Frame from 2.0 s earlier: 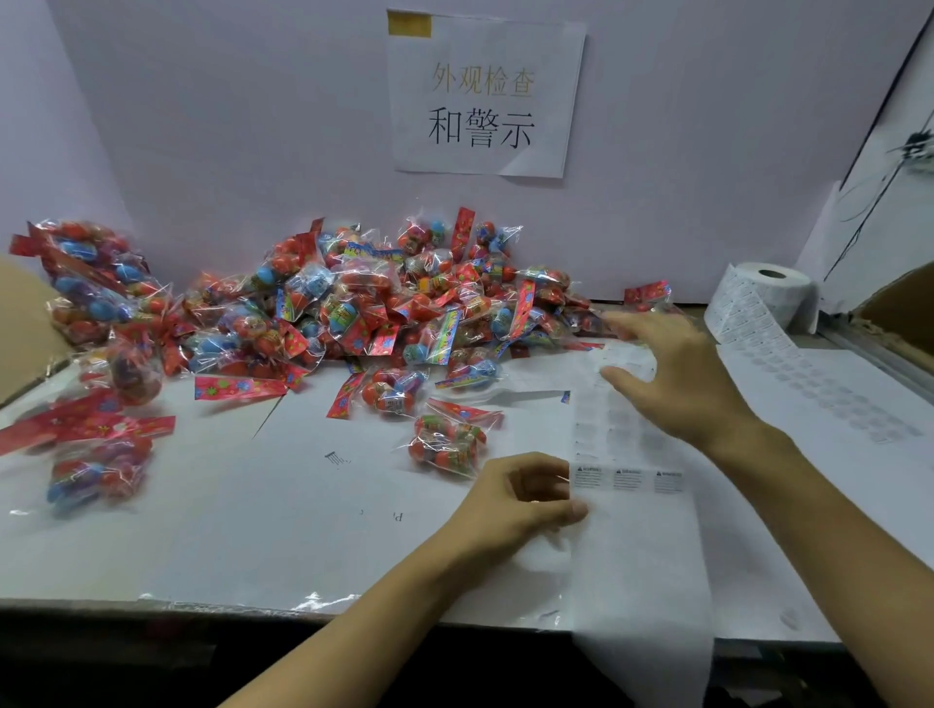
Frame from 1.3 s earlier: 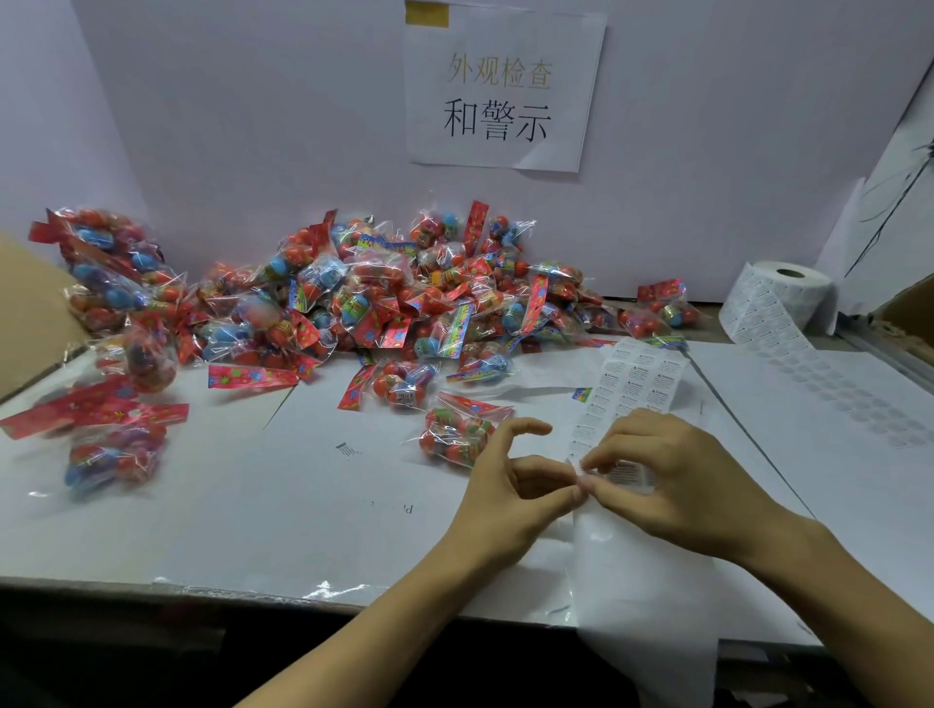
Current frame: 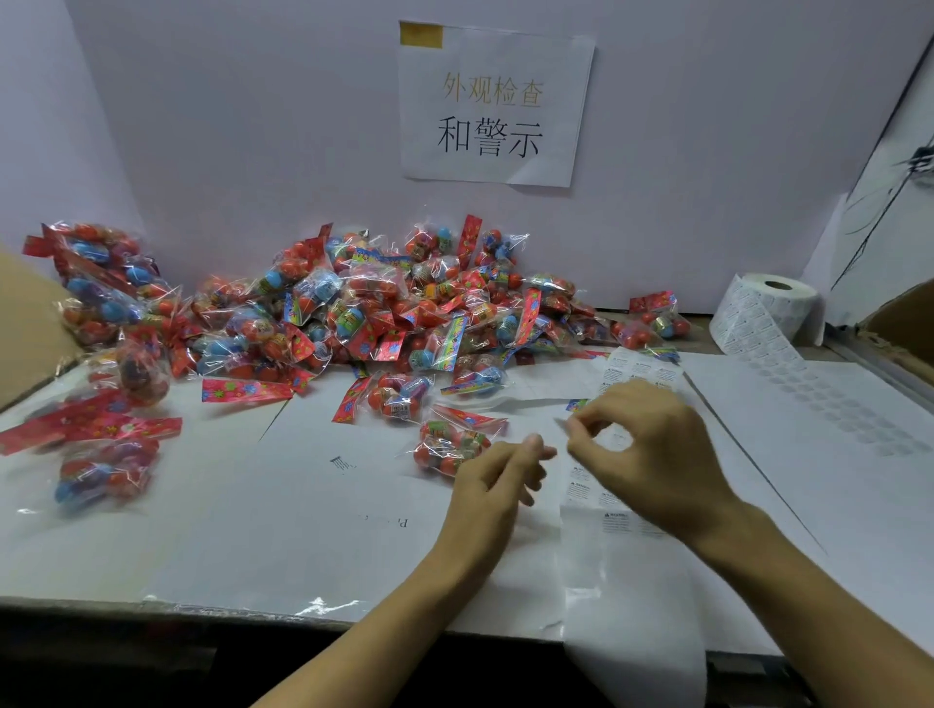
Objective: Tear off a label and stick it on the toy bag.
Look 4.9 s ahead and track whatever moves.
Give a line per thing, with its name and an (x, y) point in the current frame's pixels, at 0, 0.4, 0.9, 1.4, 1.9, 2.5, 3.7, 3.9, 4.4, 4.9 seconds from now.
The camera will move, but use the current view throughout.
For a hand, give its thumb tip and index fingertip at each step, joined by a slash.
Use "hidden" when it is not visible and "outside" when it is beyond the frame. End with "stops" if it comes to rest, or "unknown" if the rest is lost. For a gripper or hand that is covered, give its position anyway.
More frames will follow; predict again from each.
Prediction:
clear bag of red and green toy eggs: (451, 442) (451, 442) (451, 442) (462, 446) (456, 435) (461, 438) (462, 415) (451, 401) (445, 391) (444, 387)
small white warning label: (563, 425) (501, 425) (462, 398) (521, 389) (543, 376) (533, 387) (551, 386) (534, 373) (466, 422) (467, 420)
left hand: (539, 435)/(560, 455) (493, 419)/(524, 425) (444, 389)/(464, 403) (446, 406)/(420, 422) (458, 425)/(419, 391) (454, 424)/(457, 424) (469, 430)/(432, 350) (464, 428)/(457, 382) (460, 431)/(448, 374) (455, 424)/(447, 376)
right hand: (573, 426)/(579, 436) (503, 433)/(511, 434) (467, 399)/(469, 405) (500, 400)/(528, 392) (494, 400)/(540, 387) (478, 412)/(527, 384) (498, 393)/(546, 382) (521, 383)/(533, 385) (472, 422)/(479, 430) (470, 420)/(479, 428)

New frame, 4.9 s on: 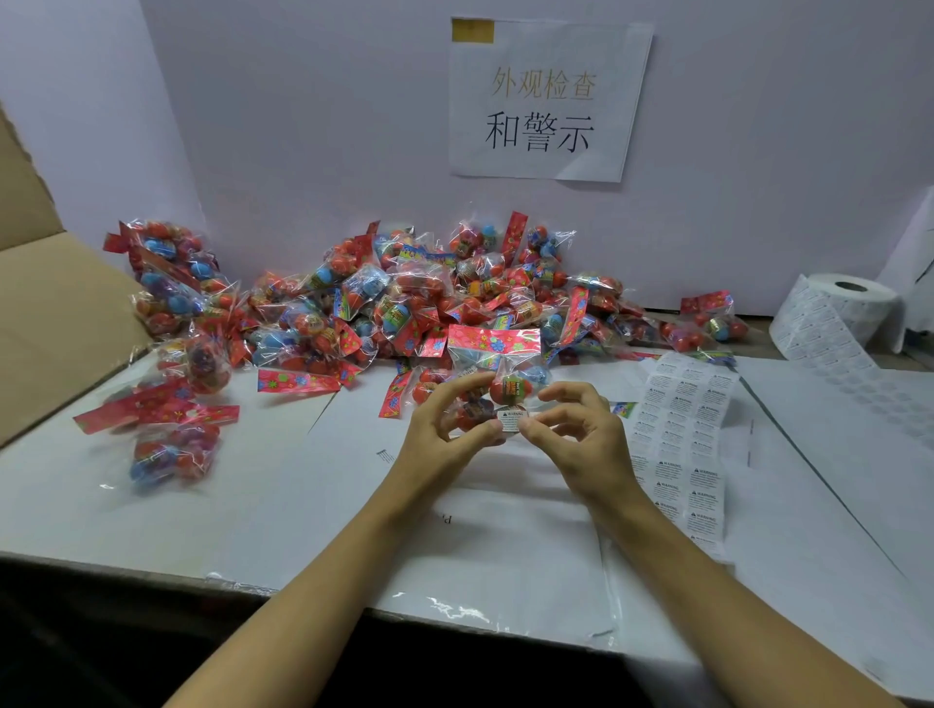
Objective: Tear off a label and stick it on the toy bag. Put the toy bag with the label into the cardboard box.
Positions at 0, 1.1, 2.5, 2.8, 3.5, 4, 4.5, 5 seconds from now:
clear bag of red and green toy eggs: (492, 385) (493, 384) (493, 388) (490, 385) (573, 342) (627, 405) (662, 481) outside
small white warning label: (512, 419) (512, 420) (505, 426) (505, 422) (577, 367) (662, 421) (694, 500) outside
left hand: (501, 422)/(494, 374) (504, 426)/(495, 372) (492, 411)/(494, 383) (500, 420)/(496, 378) (517, 430)/(511, 399) (621, 492)/(622, 497) (596, 471)/(608, 464) (600, 477)/(606, 485)
right hand: (516, 419)/(526, 428) (521, 410)/(533, 420) (517, 414)/(524, 425) (519, 417)/(522, 416) (591, 357)/(587, 359) (657, 383)/(641, 388) (681, 465)/(687, 472) outside

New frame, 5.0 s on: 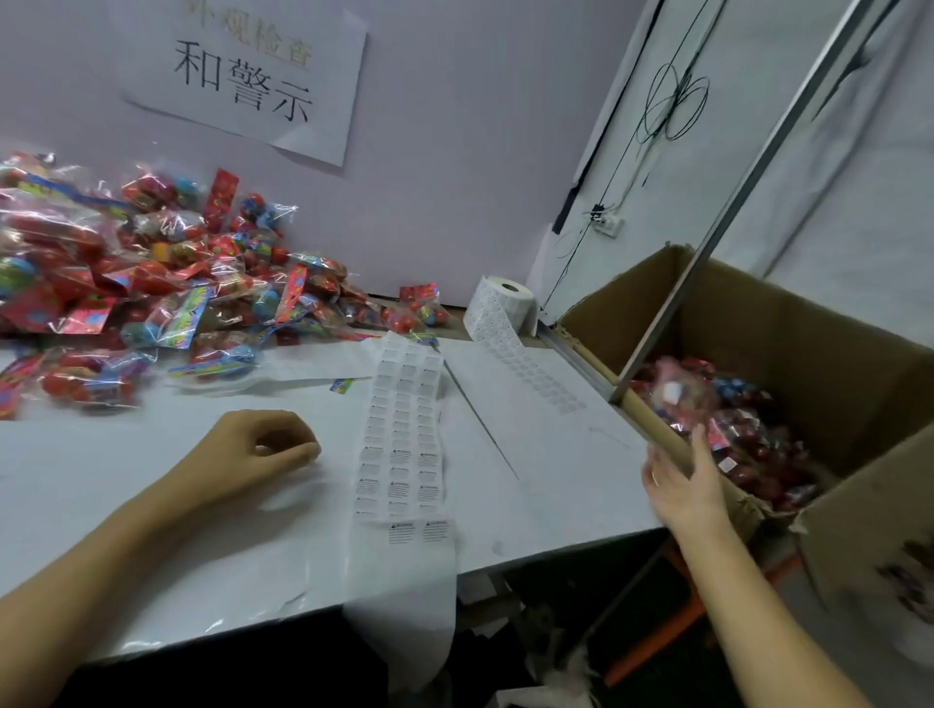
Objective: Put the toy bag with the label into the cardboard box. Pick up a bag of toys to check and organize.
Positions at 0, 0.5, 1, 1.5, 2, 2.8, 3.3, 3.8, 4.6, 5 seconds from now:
clear bag of red and blue toy eggs: (80, 381) (80, 381) (80, 381) (97, 378) (149, 408) (190, 400) (176, 420) (186, 417) (167, 382) (207, 371)
left hand: (309, 450)/(313, 456) (296, 421)/(303, 416) (216, 406)/(221, 396) (132, 417)/(118, 369) (150, 420)/(128, 400) (162, 381)/(165, 385) (167, 396)/(173, 409) (178, 395)/(178, 407) (187, 396)/(149, 384) (179, 418)/(190, 379)
right hand: (673, 436)/(656, 431) (398, 392)/(400, 391) (223, 389)/(209, 398) (225, 400)/(218, 405) (231, 382)/(235, 376) (224, 388)/(246, 348) (197, 387)/(183, 407) (203, 386)/(190, 392) (222, 386)/(231, 392) (183, 402)/(186, 379)

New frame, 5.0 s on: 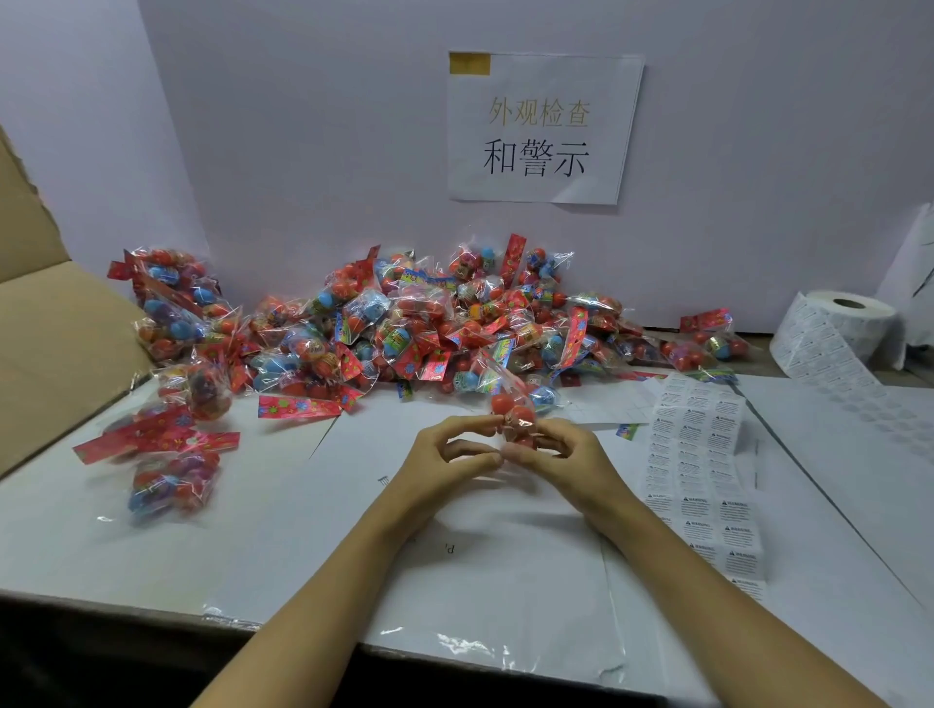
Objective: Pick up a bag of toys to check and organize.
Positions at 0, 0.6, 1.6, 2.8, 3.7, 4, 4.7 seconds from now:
clear bag of red and blue toy eggs: (515, 416) (496, 435) (505, 444) (509, 402) (506, 384) (510, 383) (531, 434)
left hand: (499, 458)/(504, 423) (488, 414)/(486, 426) (489, 418)/(491, 433) (508, 445)/(502, 439) (485, 412)/(500, 425) (480, 415)/(498, 427) (495, 456)/(501, 467)
right hand: (502, 445)/(502, 424) (506, 445)/(505, 427) (520, 418)/(510, 444) (506, 443)/(508, 452) (542, 400)/(508, 434) (551, 396)/(512, 428) (538, 401)/(524, 423)

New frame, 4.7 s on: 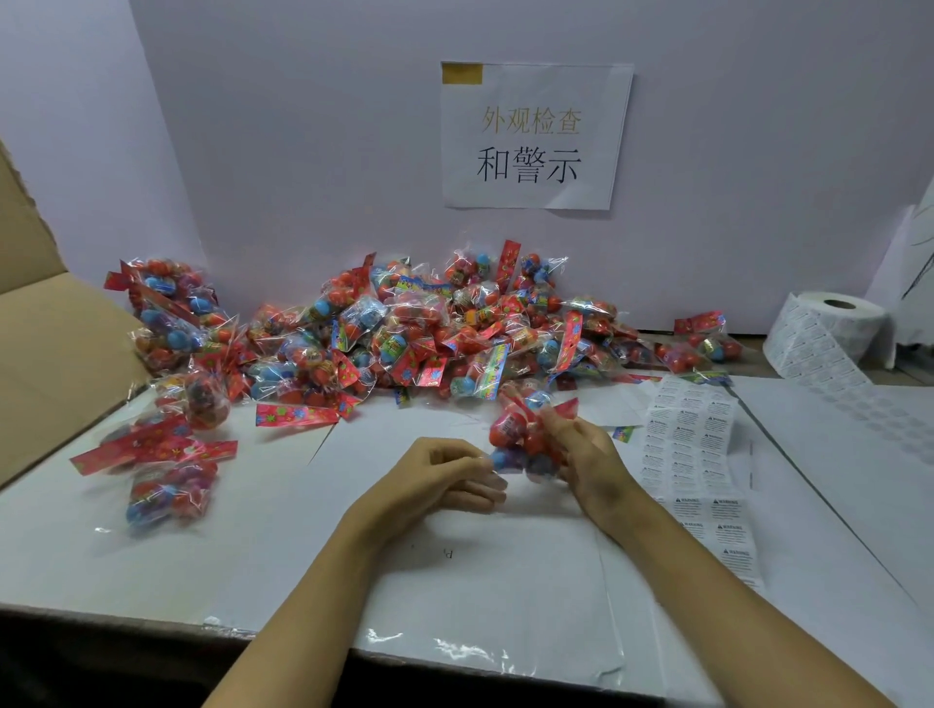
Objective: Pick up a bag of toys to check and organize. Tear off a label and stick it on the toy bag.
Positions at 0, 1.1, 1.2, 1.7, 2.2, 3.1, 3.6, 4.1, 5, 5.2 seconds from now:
clear bag of red and blue toy eggs: (527, 438) (522, 482) (522, 482) (522, 482) (522, 482) (522, 482) (522, 482) (522, 482) (516, 471) (512, 482)
white strip of warning labels: (695, 498) (695, 498) (695, 498) (702, 560) (706, 548) (698, 571) (714, 573) (713, 512) stops
small white warning label: hidden hidden hidden (699, 609) (710, 560) (660, 541) (731, 406) (531, 430) (596, 372) (614, 373)
left hand: (492, 461)/(499, 472) (497, 434)/(457, 399) (513, 439)/(479, 412) (671, 612)/(661, 596) (683, 591)/(623, 515) (644, 548)/(659, 544) (688, 586)/(639, 577) (521, 418)/(544, 430) (498, 435)/(474, 466) (510, 447)/(494, 446)
right hand: (534, 406)/(521, 427) (525, 416)/(533, 397) (577, 377)/(567, 366) (627, 373)/(606, 381) (688, 454)/(683, 426) (653, 542)/(659, 543) (737, 396)/(741, 411) (530, 435)/(543, 404) (546, 418)/(590, 376) (545, 418)/(600, 380)

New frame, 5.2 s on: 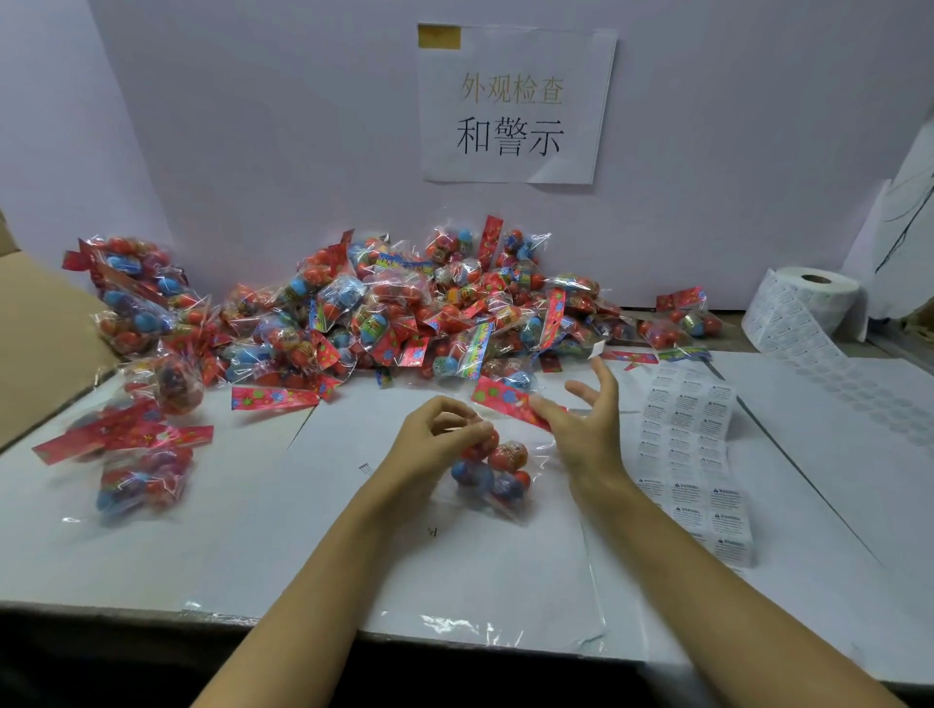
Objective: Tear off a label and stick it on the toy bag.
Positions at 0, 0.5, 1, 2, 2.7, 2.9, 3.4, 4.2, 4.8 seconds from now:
clear bag of red and blue toy eggs: (495, 460) (498, 440) (512, 421) (471, 383) stops
small white warning label: (597, 349) (572, 359) (591, 356) (508, 418) (503, 420) (504, 419) (503, 421) (492, 406) (495, 418)
left hand: (493, 425)/(477, 424) (496, 418)/(467, 403) (518, 455)/(480, 373) (496, 429)/(488, 371) (494, 419)/(490, 376) (491, 419)/(488, 375) (490, 413)/(489, 376) (484, 418)/(474, 368) (479, 404)/(478, 378)
right hand: (528, 395)/(583, 357) (511, 410)/(563, 365) (530, 394)/(584, 362) (513, 410)/(519, 412) (510, 411)/(518, 414) (510, 411)/(517, 412) (513, 409)/(520, 411) (504, 419)/(516, 400) (511, 404)/(521, 397)

